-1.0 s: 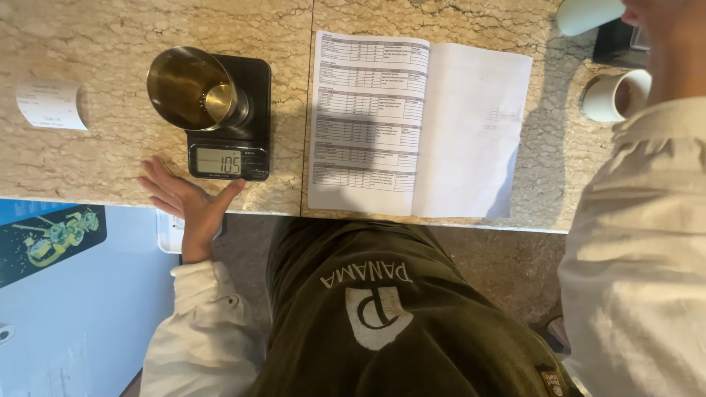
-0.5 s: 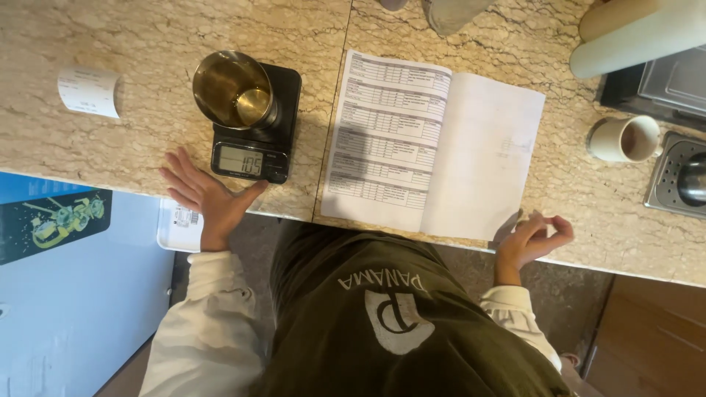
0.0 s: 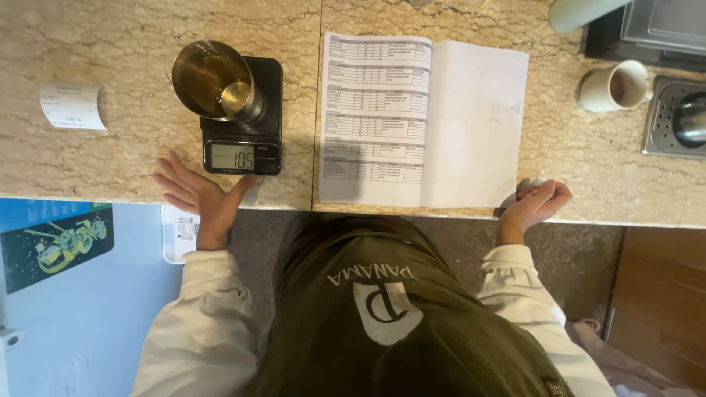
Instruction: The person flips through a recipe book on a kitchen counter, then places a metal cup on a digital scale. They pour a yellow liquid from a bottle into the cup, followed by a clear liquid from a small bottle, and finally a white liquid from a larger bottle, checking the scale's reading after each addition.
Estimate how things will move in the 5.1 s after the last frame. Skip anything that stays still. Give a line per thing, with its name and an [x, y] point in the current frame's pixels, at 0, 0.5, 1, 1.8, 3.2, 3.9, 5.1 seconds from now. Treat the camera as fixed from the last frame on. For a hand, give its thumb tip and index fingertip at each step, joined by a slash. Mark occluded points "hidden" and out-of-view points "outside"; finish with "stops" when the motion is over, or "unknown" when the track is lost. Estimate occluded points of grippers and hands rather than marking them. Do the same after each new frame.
left hand: [258, 177]/[170, 153] [246, 159]/[170, 153] [254, 167]/[175, 152] [253, 167]/[178, 150] [248, 173]/[180, 148] [248, 173]/[180, 148] [265, 171]/[177, 151]
right hand: [554, 185]/[553, 186] [549, 187]/[541, 192] [503, 194]/[516, 196] [385, 213]/[390, 176] [385, 216]/[388, 180] [384, 216]/[392, 178] [382, 216]/[387, 174]

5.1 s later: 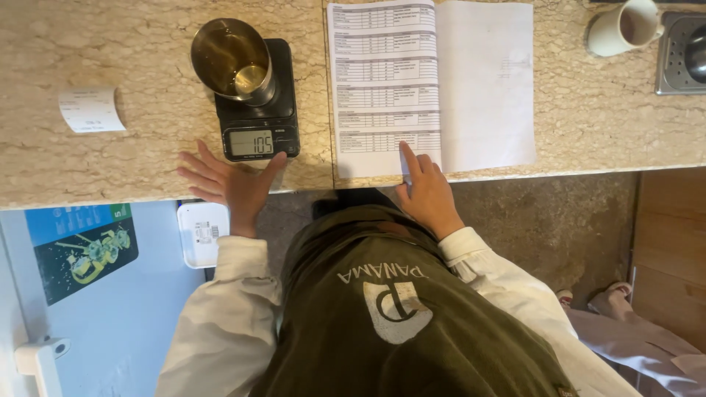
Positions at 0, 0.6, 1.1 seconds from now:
right hand: [403, 186]/[403, 143] [401, 185]/[402, 143] [403, 181]/[417, 136]

